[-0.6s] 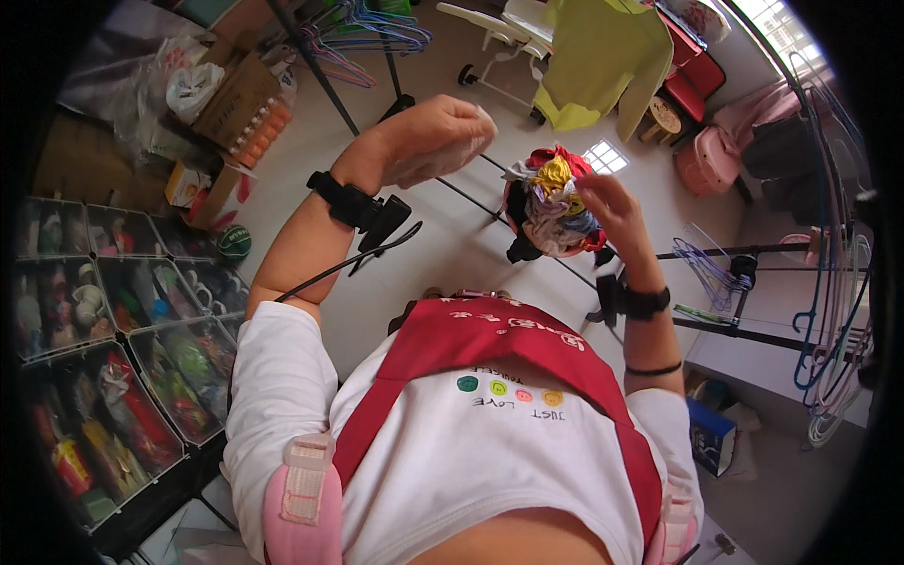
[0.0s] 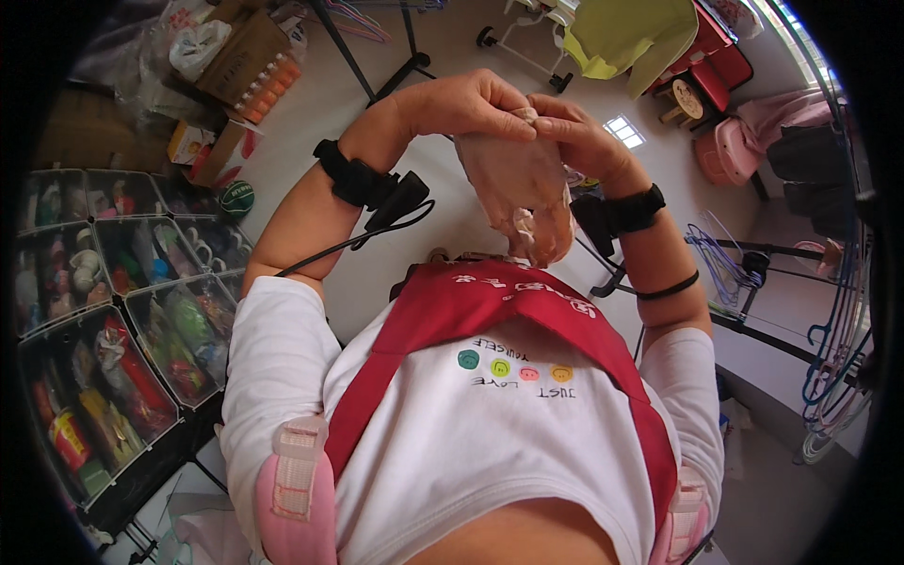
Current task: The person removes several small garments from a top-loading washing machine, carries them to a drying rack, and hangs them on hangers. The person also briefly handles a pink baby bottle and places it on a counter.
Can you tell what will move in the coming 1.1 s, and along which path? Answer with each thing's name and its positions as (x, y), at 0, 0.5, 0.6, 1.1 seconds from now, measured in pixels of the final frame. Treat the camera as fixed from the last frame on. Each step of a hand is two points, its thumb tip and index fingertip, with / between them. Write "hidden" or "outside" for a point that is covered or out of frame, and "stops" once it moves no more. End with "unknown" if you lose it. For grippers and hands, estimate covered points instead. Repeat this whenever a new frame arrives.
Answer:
beige underwear: (517, 186) (564, 148) (563, 151) (563, 140)
left hand: (528, 140)/(527, 143) (459, 160)/(461, 160) (446, 151)/(449, 150) (436, 114)/(448, 101)
right hand: (535, 119)/(515, 127) (686, 132)/(687, 139) (682, 140)/(688, 148) (662, 169)/(665, 168)

